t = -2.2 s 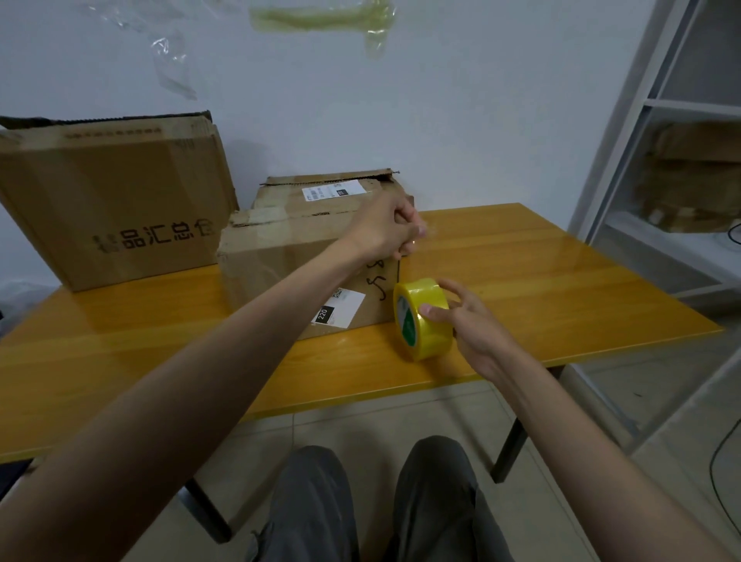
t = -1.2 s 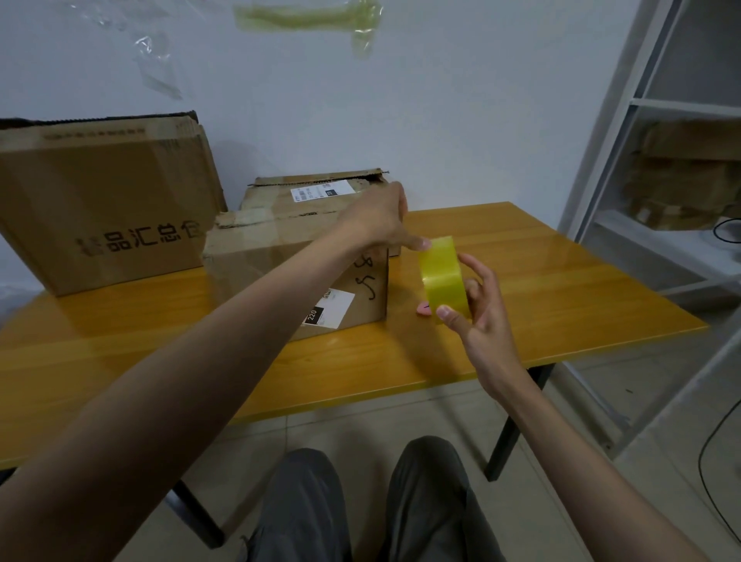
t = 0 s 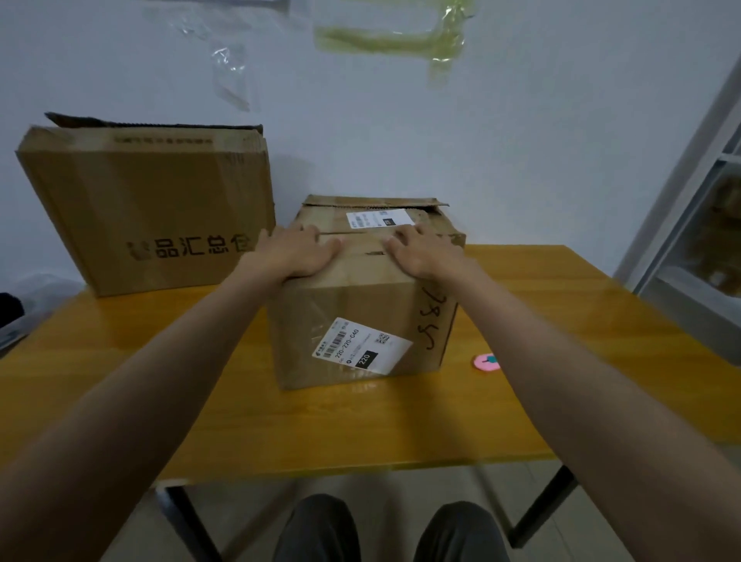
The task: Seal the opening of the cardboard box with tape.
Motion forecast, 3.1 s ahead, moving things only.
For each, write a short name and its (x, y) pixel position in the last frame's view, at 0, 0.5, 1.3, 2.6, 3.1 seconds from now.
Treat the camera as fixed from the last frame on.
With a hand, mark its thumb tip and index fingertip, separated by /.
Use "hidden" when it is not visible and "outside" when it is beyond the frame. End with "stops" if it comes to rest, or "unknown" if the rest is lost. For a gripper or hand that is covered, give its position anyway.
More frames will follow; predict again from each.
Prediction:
small cardboard box with handwritten numbers: (361, 307) (366, 308) (369, 305) (381, 279) (380, 283)
left hand: (343, 235)/(315, 231) (352, 239)/(339, 229) (329, 309)/(282, 265) (307, 213)/(308, 211) (277, 190)/(296, 225)
right hand: (386, 235)/(399, 227) (385, 235)/(400, 225) (387, 234)/(403, 227) (438, 207)/(434, 212) (464, 193)/(423, 210)

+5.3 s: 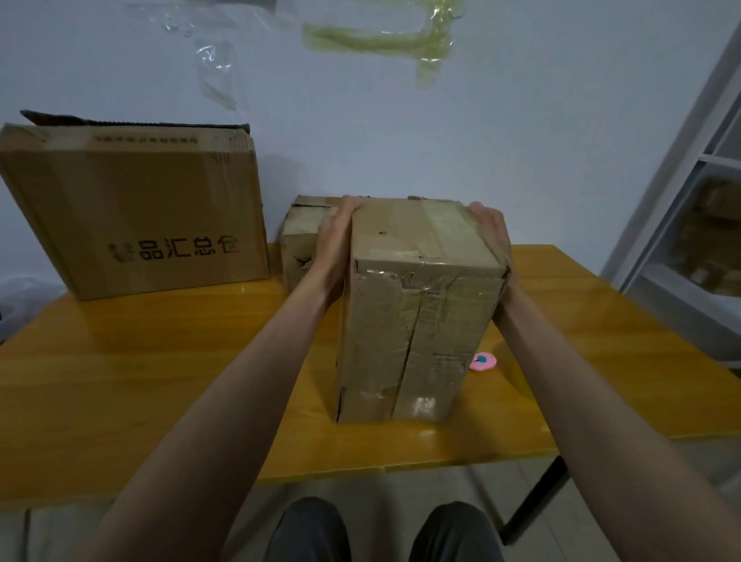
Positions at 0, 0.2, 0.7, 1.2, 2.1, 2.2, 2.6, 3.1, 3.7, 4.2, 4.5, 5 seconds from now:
yellow tape roll: (518, 369) (518, 369) (518, 369) (518, 369) (518, 369) (518, 369) (553, 368) (519, 299) (497, 302) (486, 307) (496, 302) (502, 361)
small cardboard box with handwritten numbers: (417, 307) (420, 316) (426, 323) (376, 281) (336, 329) (338, 334) (336, 325) stops
left hand: (369, 197)/(377, 212) (339, 201)/(359, 220) (396, 295)/(364, 207) (311, 206)/(291, 204) (321, 269)/(290, 221) (370, 298)/(349, 237) (414, 324)/(408, 257) (483, 281)/(472, 240) (443, 233)/(459, 243) (435, 258)/(434, 258) (443, 239)/(447, 243) (480, 263)/(476, 250)
right hand: (469, 211)/(469, 225) (488, 228)/(460, 242) (454, 315)/(436, 323) (429, 281)/(429, 266) (499, 306)/(517, 324) (507, 337)/(557, 359) (548, 376)/(553, 376) (518, 341)/(521, 323) (505, 348)/(499, 333) (509, 351)/(491, 337) (502, 349)/(501, 325) (496, 392)/(502, 379)

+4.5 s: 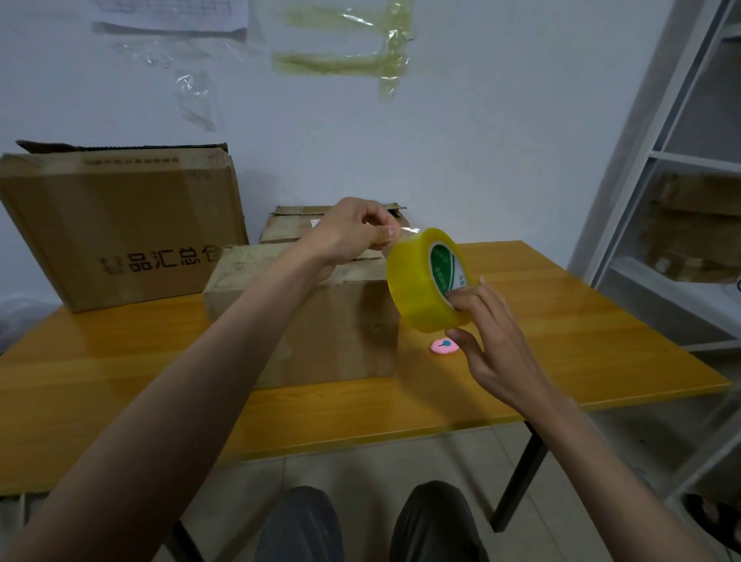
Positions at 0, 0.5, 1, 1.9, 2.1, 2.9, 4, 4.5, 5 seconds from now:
yellow tape roll: (428, 279) (443, 331) (453, 361) (460, 355) (456, 351) (456, 355) (452, 355) (453, 353) (456, 351)
small pink box cutter: (445, 345) (445, 345) (445, 345) (445, 345) (446, 342) (451, 327) (441, 322) (443, 323) (466, 328)
left hand: (390, 232)/(393, 235) (425, 251)/(418, 240) (438, 287)/(439, 278) (444, 366)/(443, 289) (445, 365)/(443, 289) (444, 357)/(441, 283) stops
right hand: (447, 324)/(443, 302) (443, 361)/(451, 351) (441, 344)/(442, 356) (458, 345)/(444, 326) (449, 346)/(434, 339) (452, 328)/(443, 317) (434, 327)/(428, 315) (436, 327)/(430, 317) (463, 327)/(456, 318)

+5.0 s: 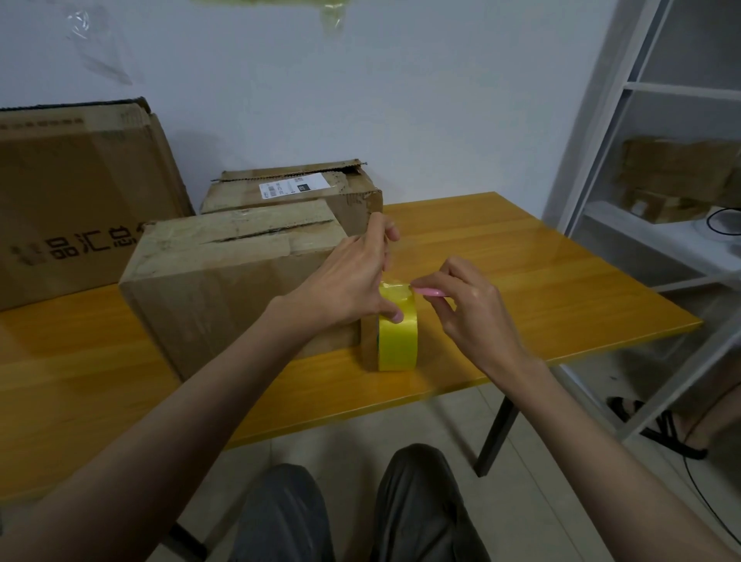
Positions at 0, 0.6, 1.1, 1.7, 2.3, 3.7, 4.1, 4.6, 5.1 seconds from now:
yellow tape roll: (397, 329) (399, 328) (400, 331) (401, 333) (400, 338) (412, 333) (506, 301) (504, 310) (504, 310)
small cardboard box with handwritten numbers: (240, 286) (240, 286) (240, 286) (240, 286) (240, 286) (240, 286) (240, 286) (261, 288) (369, 216)
small pink box cutter: (430, 292) (440, 316) (444, 312) stops
strip of clear tape: (397, 255) (404, 250) (413, 227) (425, 196) (428, 223) (447, 218) (446, 160) (120, 153) (220, 92)
left hand: (409, 322)/(398, 241) (411, 321)/(398, 245) (397, 239)/(395, 237) (409, 305)/(427, 197) (387, 287)/(423, 219) (396, 295)/(436, 216) (429, 235)/(423, 143) (175, 195)/(119, 160) (313, 174)/(251, 114)
right hand: (428, 290)/(419, 282) (441, 306)/(446, 304) (400, 311)/(420, 289) (399, 312)/(419, 294) (391, 343)/(419, 310) (403, 333)/(437, 284) (472, 297)/(493, 263) (370, 230)/(366, 241) (466, 196)/(458, 187)

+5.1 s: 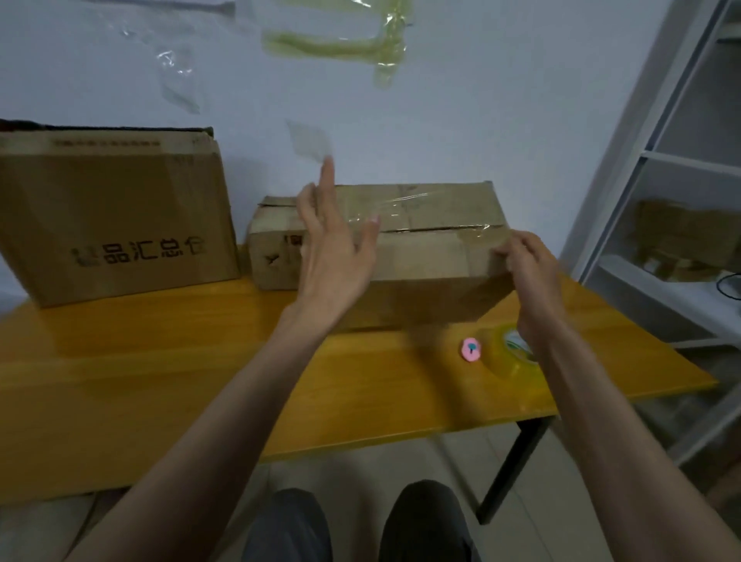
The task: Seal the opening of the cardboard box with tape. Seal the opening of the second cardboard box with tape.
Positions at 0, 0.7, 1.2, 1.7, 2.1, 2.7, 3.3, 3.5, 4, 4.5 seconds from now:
small cardboard box with handwritten numbers: (411, 253) (499, 272) (466, 237) stops
long cardboard box with loose flap and white label: (280, 245) (280, 245) (280, 245) (331, 238) (328, 263) (328, 313) (319, 308) stops
strip of clear tape: (309, 140) (456, 224) (340, 124) (263, 173) (251, 191) (248, 229) (422, 230) (426, 232) (411, 260) (406, 269)
left hand: (377, 214)/(330, 159) (464, 239)/(454, 212) (359, 176)/(334, 137) (285, 222)/(262, 183) (274, 249)/(248, 198) (274, 272)/(247, 230) (416, 220)/(404, 217) (419, 224)/(408, 219) (399, 246)/(391, 244) (393, 258)/(388, 257)
right hand: (505, 244)/(497, 235) (503, 248)/(559, 265) (448, 230)/(478, 228) (403, 226)/(404, 233) (418, 247)/(413, 257) (434, 276)/(447, 257) (433, 257)/(430, 257) (436, 261)/(435, 261) (420, 276)/(434, 267) (415, 285)/(426, 269)

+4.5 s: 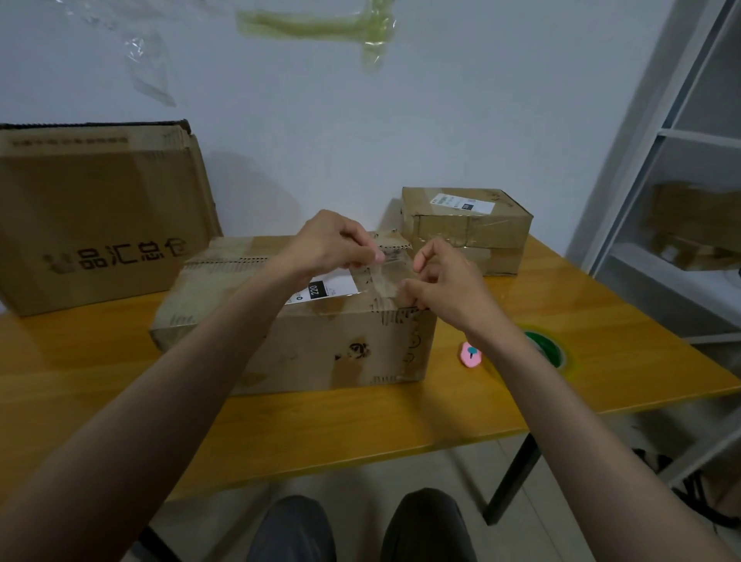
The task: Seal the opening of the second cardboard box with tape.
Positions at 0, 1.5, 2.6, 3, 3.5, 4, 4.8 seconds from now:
yellow tape roll: (538, 356) (538, 356) (538, 356) (538, 356) (526, 362) (522, 357) (500, 371)
strip of clear tape: (395, 271) (391, 289) (390, 289) (392, 291) hidden hidden hidden
left hand: (380, 260)/(374, 258) (384, 281)/(379, 275) (384, 276)/(378, 275) (379, 274)/(378, 267) (393, 265)/(383, 252) (505, 348)/(497, 292) (489, 322)/(500, 323)
right hand: (405, 289)/(417, 271) (396, 296)/(396, 280) (400, 306)/(383, 294) (410, 271)/(383, 271) (482, 351)/(514, 330) (515, 387)/(523, 373) (499, 412)/(509, 401)

